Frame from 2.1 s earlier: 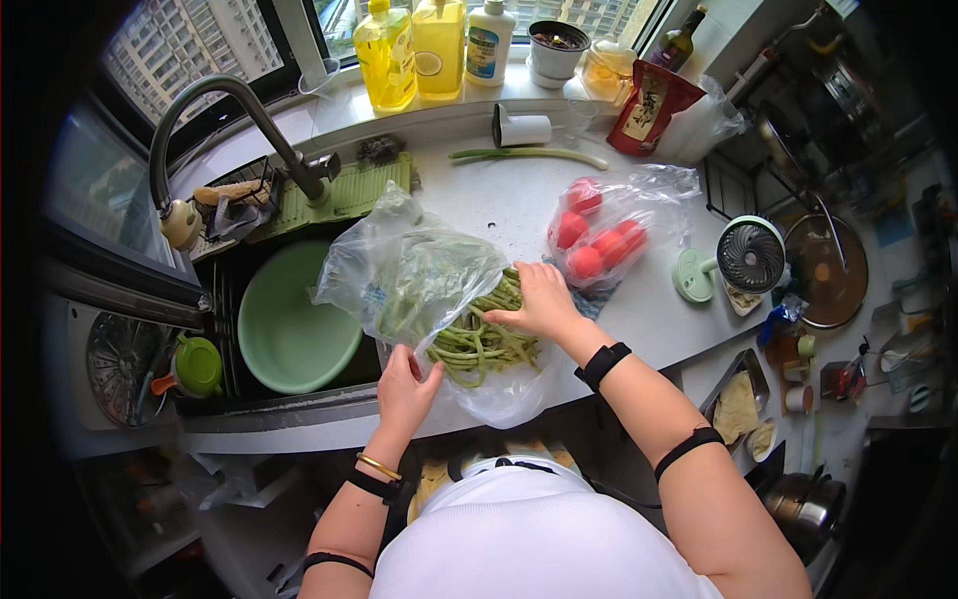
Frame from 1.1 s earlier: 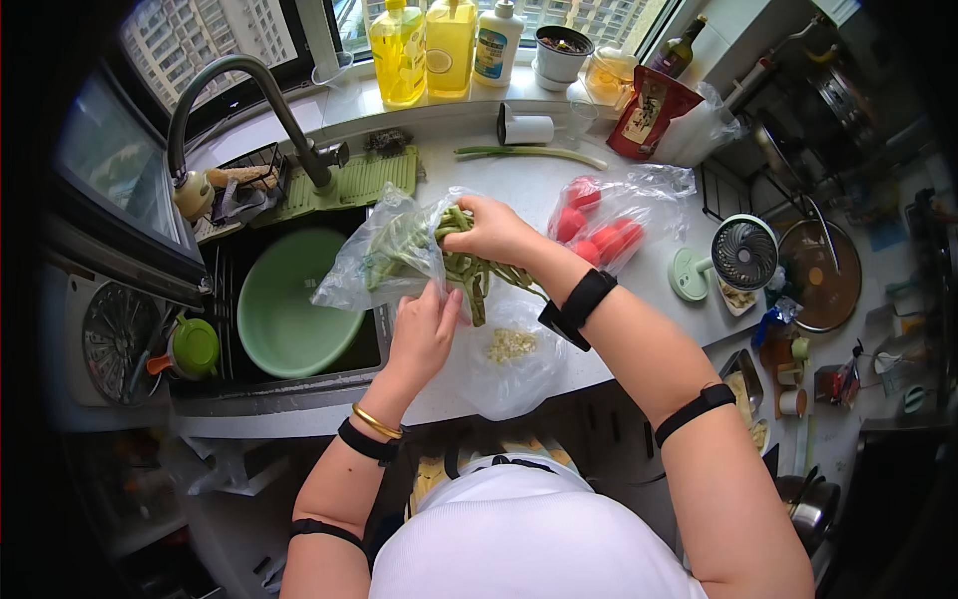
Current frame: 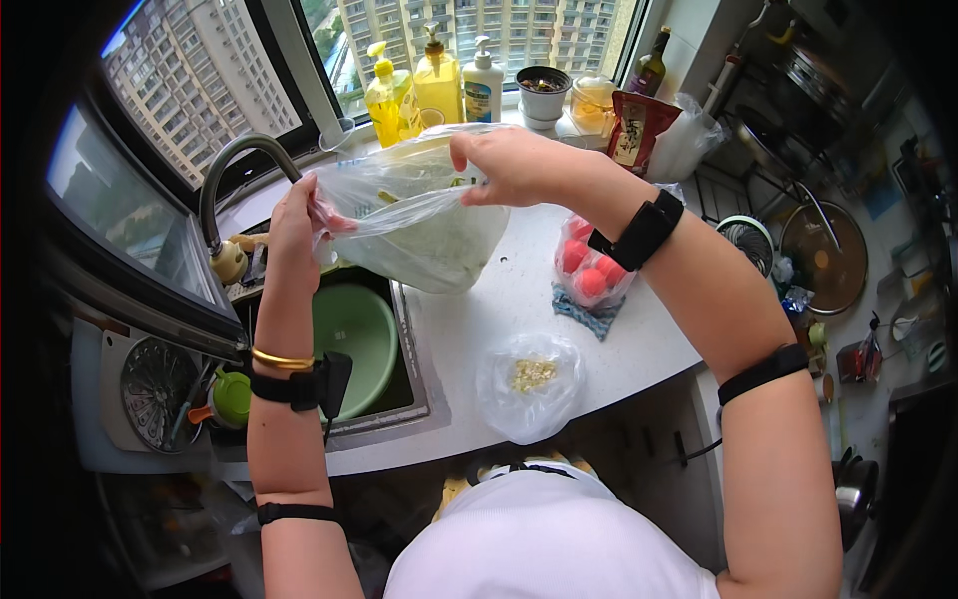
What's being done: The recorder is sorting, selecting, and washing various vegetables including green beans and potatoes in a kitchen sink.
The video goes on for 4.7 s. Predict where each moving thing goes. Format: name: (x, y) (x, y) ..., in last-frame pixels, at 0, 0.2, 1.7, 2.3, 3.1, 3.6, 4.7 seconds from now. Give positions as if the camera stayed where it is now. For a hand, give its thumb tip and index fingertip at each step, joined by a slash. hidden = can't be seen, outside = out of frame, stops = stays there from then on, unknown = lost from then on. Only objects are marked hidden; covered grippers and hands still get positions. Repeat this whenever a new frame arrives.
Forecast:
bunch of green bean scraps: (437, 247) (445, 246) (337, 332) hidden hidden hidden hidden
clear plastic bag of bean scraps: (419, 217) (431, 218) (344, 344) (350, 403) (285, 512) (210, 512) (228, 490)
white plastic bin liner bag: (245, 524) (245, 524) (245, 524) (245, 524) (245, 524) (262, 489) (144, 512)
left hand: (307, 173)/(318, 190) (295, 176)/(311, 184) (261, 298)/(274, 319) (218, 368)/(251, 374) (198, 511)/(191, 504) (252, 510)/(232, 491) (141, 504)/(97, 497)
right hand: (460, 201)/(463, 160) (469, 162)/(475, 141) (368, 321)/(369, 312) (410, 396)/(389, 356) (242, 474)/(241, 480) (181, 477)/(183, 482) (201, 473)/(183, 436)

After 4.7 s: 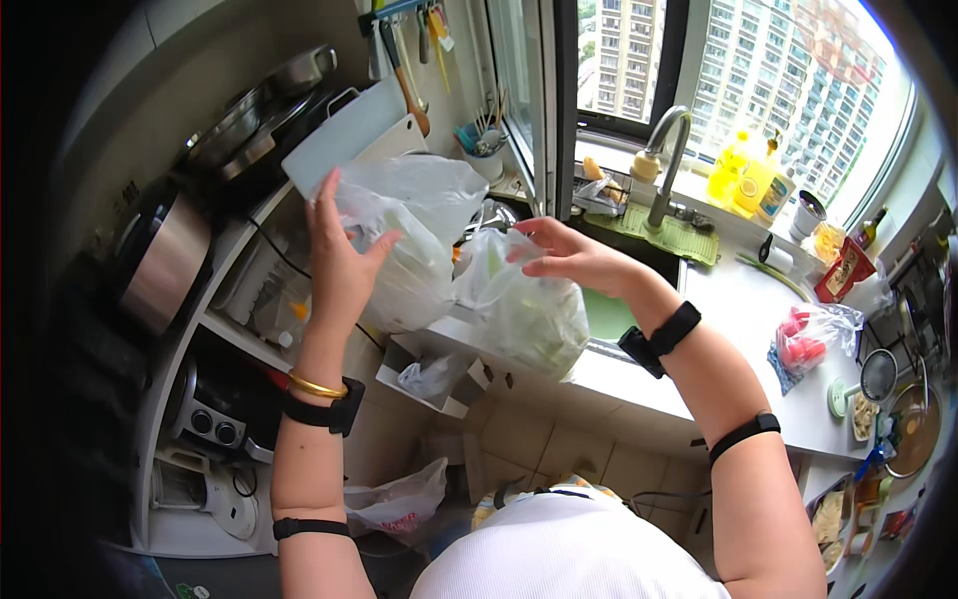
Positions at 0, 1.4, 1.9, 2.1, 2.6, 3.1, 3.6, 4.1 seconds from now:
clear plastic bag of bean scraps: (527, 304) (543, 299) (545, 298) (542, 297) (538, 300) (529, 361) outside outside
white plastic bin liner bag: (401, 240) (378, 228) (413, 335) (430, 366) (405, 359) (405, 359) (405, 359) hidden
left hand: (394, 234)/(340, 169) (288, 178)/(269, 151) (367, 328)/(360, 296) (396, 376)/(388, 340) (459, 349)/(430, 319) (485, 351)/(488, 344) outside unknown
right hand: (528, 268)/(515, 233) (578, 236)/(572, 228) (591, 238)/(585, 232) (590, 240)/(584, 234) (579, 253)/(570, 245) (520, 330)/(516, 320) outside outside

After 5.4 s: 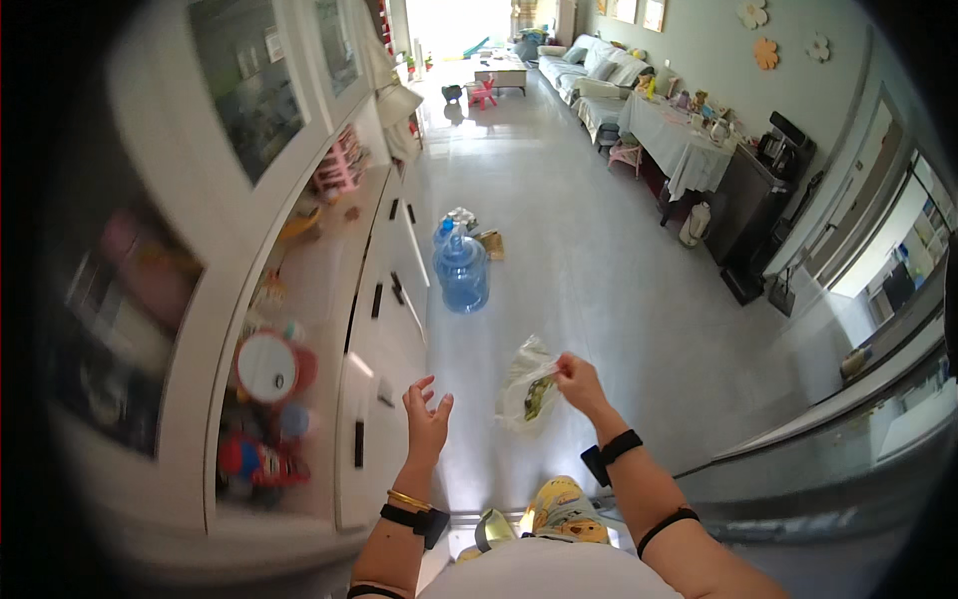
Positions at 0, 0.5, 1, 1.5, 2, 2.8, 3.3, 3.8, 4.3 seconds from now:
clear plastic bag of bean scraps: (527, 386) (568, 238) (515, 147) (433, 170) (420, 208) hidden hidden hidden hidden
left hand: (450, 400)/(432, 382) (434, 268)/(422, 261) (426, 218)/(416, 219) (454, 240)/(440, 244) (510, 234)/(505, 242) (533, 257)/(530, 267) (598, 388)/(599, 406) (619, 597)/outside outside
right hand: (556, 371)/(558, 371) (577, 215)/(580, 217) (526, 132)/(528, 133) (444, 162)/(445, 160) (435, 207)/(434, 209) (449, 219)/(451, 220) (430, 350)/(434, 356) outside outside

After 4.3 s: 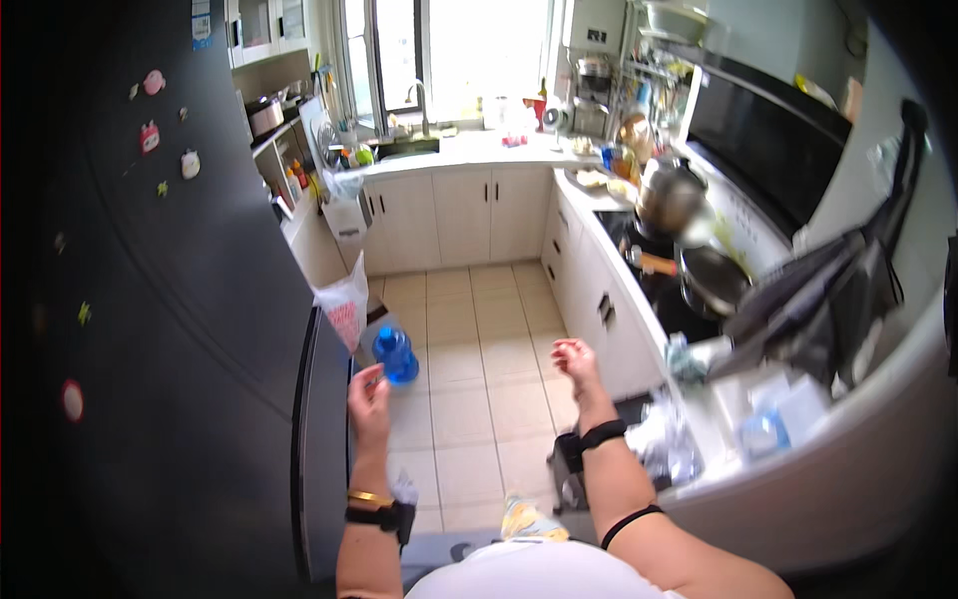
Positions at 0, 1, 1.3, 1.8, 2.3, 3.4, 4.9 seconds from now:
left hand: (386, 382)/(382, 369) (395, 188)/(393, 184) (378, 182)/(376, 179) (393, 148)/(394, 147) (395, 140)/(396, 145) (394, 150)/(399, 161) (415, 144)/(413, 150)
right hand: (561, 345)/(555, 342) (533, 214)/(530, 215) (479, 155)/(477, 158) (432, 126)/(431, 129) (428, 124)/(427, 129) (425, 125)/(425, 131) (409, 161)/(409, 165)

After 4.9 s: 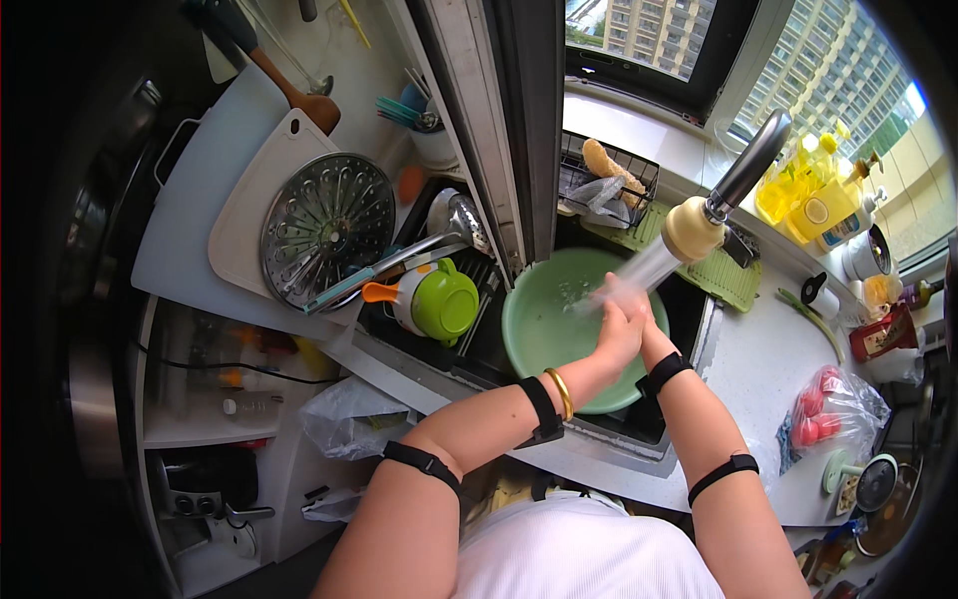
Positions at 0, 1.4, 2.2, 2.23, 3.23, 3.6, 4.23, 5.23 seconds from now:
steel skimmer with light blue handle: (386, 267) (386, 267) (386, 267) (386, 267) (386, 267) (386, 267) (378, 275) (373, 197)
steel ladle with wooden handle: (434, 240) (434, 240) (434, 240) (434, 240) (434, 240) (434, 240) (418, 233) (345, 232)
left hand: (638, 305)/(626, 299) (601, 299)/(597, 310) (541, 311)/(549, 319) (546, 323)/(549, 321) (539, 374)/(537, 358) (387, 331)/(374, 322) (371, 306)/(365, 296) (301, 210)/(297, 205)
right hand: (603, 292)/(600, 289) (607, 293)/(585, 289) (591, 294)/(589, 304) (598, 301)/(598, 306) (596, 359)/(602, 325) (554, 353)/(560, 332) (398, 274)/(390, 262) (383, 201)/(384, 185)

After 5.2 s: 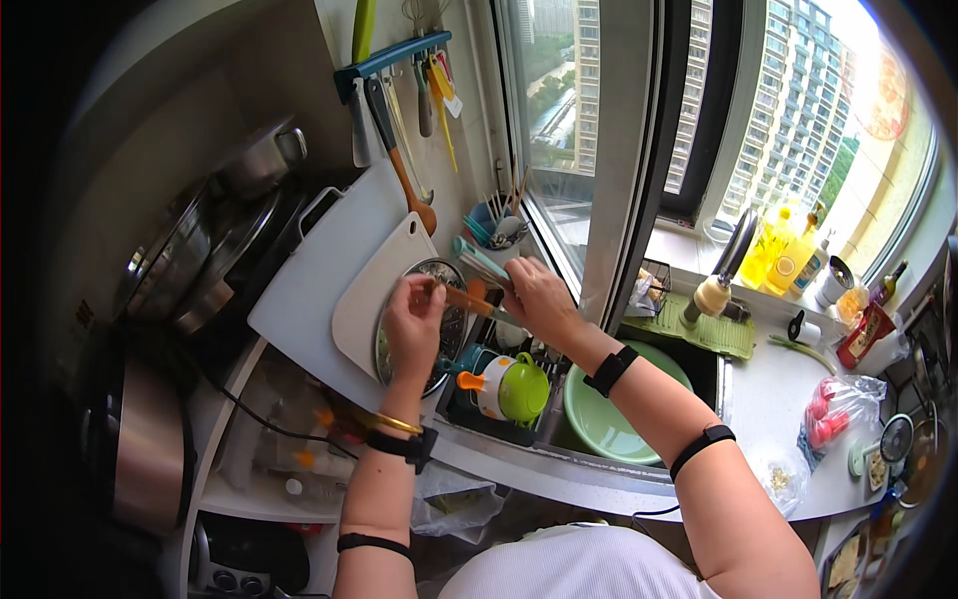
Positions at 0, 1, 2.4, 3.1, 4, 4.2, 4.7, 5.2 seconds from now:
steel skimmer with light blue handle: (509, 285) (463, 116) (550, 308) (833, 403) hidden hidden hidden hidden
steel ladle with wooden handle: (486, 310) (441, 119) (440, 156) hidden hidden hidden hidden hidden
left hand: (440, 289)/(433, 284) (463, 255)/(443, 234) (486, 368)/(483, 353) (684, 457)/(691, 438) (697, 424)/(690, 409) (702, 427)/(691, 415) (690, 447)/(677, 441) (682, 457)/(675, 446)
right hand: (510, 289)/(515, 276) (439, 117)/(448, 113) (509, 300)/(531, 314) (822, 370)/(814, 377) unknown

